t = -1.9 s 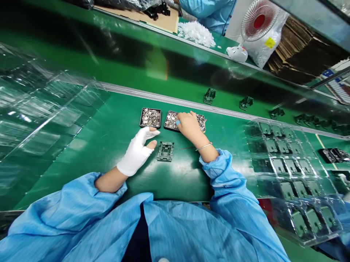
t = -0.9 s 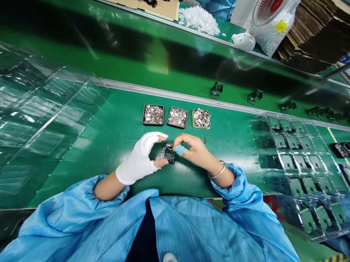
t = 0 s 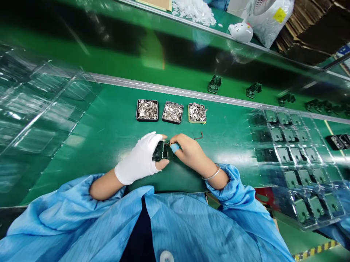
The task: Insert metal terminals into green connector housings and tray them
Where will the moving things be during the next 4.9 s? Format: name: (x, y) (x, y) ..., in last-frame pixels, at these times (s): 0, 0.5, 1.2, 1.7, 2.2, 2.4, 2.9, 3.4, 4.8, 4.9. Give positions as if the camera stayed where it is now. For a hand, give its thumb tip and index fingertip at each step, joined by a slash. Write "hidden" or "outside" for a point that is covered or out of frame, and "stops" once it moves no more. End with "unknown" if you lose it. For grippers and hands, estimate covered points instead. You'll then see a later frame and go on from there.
green connector housing: (162, 151) (165, 155) (167, 148) (166, 147) (165, 148) (165, 147) (166, 148) (163, 146) (169, 148) (169, 148)
L-shaped hex key: (196, 138) (196, 138) (184, 140) (177, 142) (176, 144) (176, 143) (176, 143) hidden (196, 139) (196, 139)
left hand: (167, 155)/(167, 141) (161, 145)/(163, 148) (165, 157)/(163, 142) (162, 154)/(163, 138) (162, 153)/(163, 139) (163, 154)/(163, 139) (164, 156)/(163, 140) (168, 160)/(163, 131) (152, 134)/(155, 130) (153, 132)/(156, 132)
right hand: (177, 148)/(169, 146) (173, 151)/(165, 150) (194, 143)/(185, 142) (185, 147)/(177, 147) (184, 151)/(177, 152) (184, 152)/(176, 153) (184, 153)/(177, 152) (172, 150)/(174, 149) (215, 111)/(211, 111) (207, 115)/(203, 115)

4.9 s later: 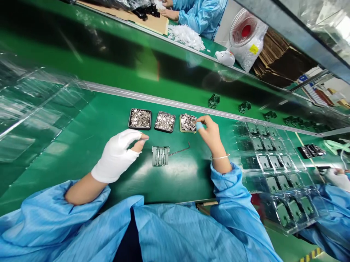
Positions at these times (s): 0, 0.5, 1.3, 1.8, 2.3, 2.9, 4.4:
green connector housing: (160, 156) (160, 159) (159, 158) (159, 159) (159, 158) (186, 93) (194, 94)
left hand: (145, 141)/(147, 140) (156, 151)/(155, 153) (158, 149)/(162, 147) (159, 148)/(159, 146) (135, 136)/(134, 129) (149, 140)/(154, 141) (67, 115)/(50, 91)
right hand: (196, 125)/(193, 125) (167, 151)/(161, 151) (165, 153)/(161, 152) (162, 149)/(162, 147) (162, 167)/(162, 146) (189, 81)/(189, 89) (156, 146)/(152, 126)

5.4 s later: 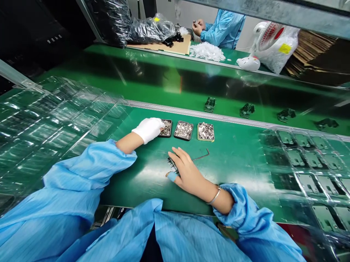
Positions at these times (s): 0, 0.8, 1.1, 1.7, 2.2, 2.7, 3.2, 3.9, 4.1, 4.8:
green connector housing: (173, 164) (179, 160) (175, 156) (176, 156) (172, 159) (173, 162) (171, 162) (170, 161) (170, 164) (173, 164)
left hand: (162, 129)/(161, 131) (161, 123)/(160, 126) (167, 142)/(163, 146) (172, 161)/(169, 145) (174, 163)/(175, 151) (175, 166)/(176, 154) (175, 167)/(177, 155) (172, 160)/(177, 156) (172, 161)/(174, 156) (173, 159)/(172, 157)
right hand: (172, 172)/(169, 153) (181, 166)/(174, 150) (175, 163)/(173, 149) (189, 153)/(189, 155) (181, 160)/(178, 162) (183, 163)/(178, 161) (182, 161)/(178, 162) (180, 162)/(177, 161) (181, 166)/(175, 163) (182, 166)/(174, 158)

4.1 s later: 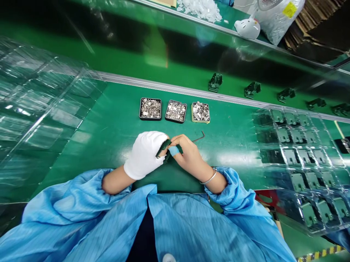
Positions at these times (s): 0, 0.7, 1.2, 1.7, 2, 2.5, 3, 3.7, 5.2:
L-shaped hex key: (199, 138) (199, 138) (199, 138) (199, 138) (199, 138) (199, 138) (199, 138) (199, 138) (177, 142)
left hand: (166, 146)/(168, 140) (167, 144)/(166, 142) (165, 140)/(165, 135) (156, 129)/(157, 128) (154, 128)/(155, 127) (162, 140)/(160, 145) (167, 153)/(169, 139) (165, 156)/(167, 139) (164, 153)/(162, 138)
right hand: (176, 150)/(170, 148) (177, 150)/(168, 143) (177, 131)/(170, 130) (183, 112)/(179, 113) (185, 112)/(177, 110) (166, 141)/(163, 143) (177, 146)/(172, 146) (177, 147)/(170, 146) (185, 149)/(176, 146)

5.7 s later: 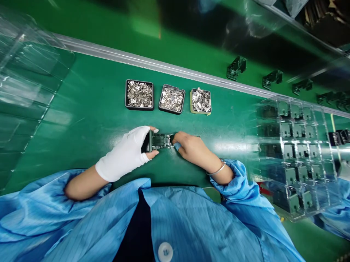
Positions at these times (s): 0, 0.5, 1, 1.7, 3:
L-shaped hex key: (173, 135) (185, 137) (198, 139) stops
left hand: (158, 149)/(156, 131) (162, 158)/(157, 129) (162, 151)/(163, 130) (164, 140)/(158, 146) (160, 135)/(165, 131)
right hand: (182, 145)/(172, 144) (172, 141)/(174, 140) (214, 108)/(206, 106) (171, 148)/(162, 147) (167, 134)/(165, 136)

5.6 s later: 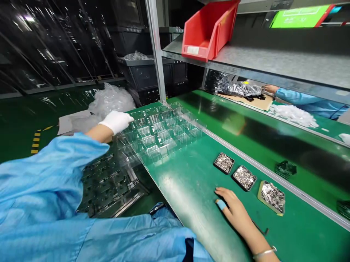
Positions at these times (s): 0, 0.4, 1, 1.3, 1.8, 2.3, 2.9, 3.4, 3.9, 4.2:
green connector housing: hidden hidden (194, 187) (226, 208) stops
right hand: (219, 200)/(213, 194) (220, 198)/(217, 193) (192, 212)/(206, 182) (220, 214)/(223, 192) (234, 210)/(234, 193) (235, 198)/(232, 187) (238, 199)/(232, 188) (234, 189)/(229, 187) (229, 220)/(225, 221) (229, 228)/(222, 229)

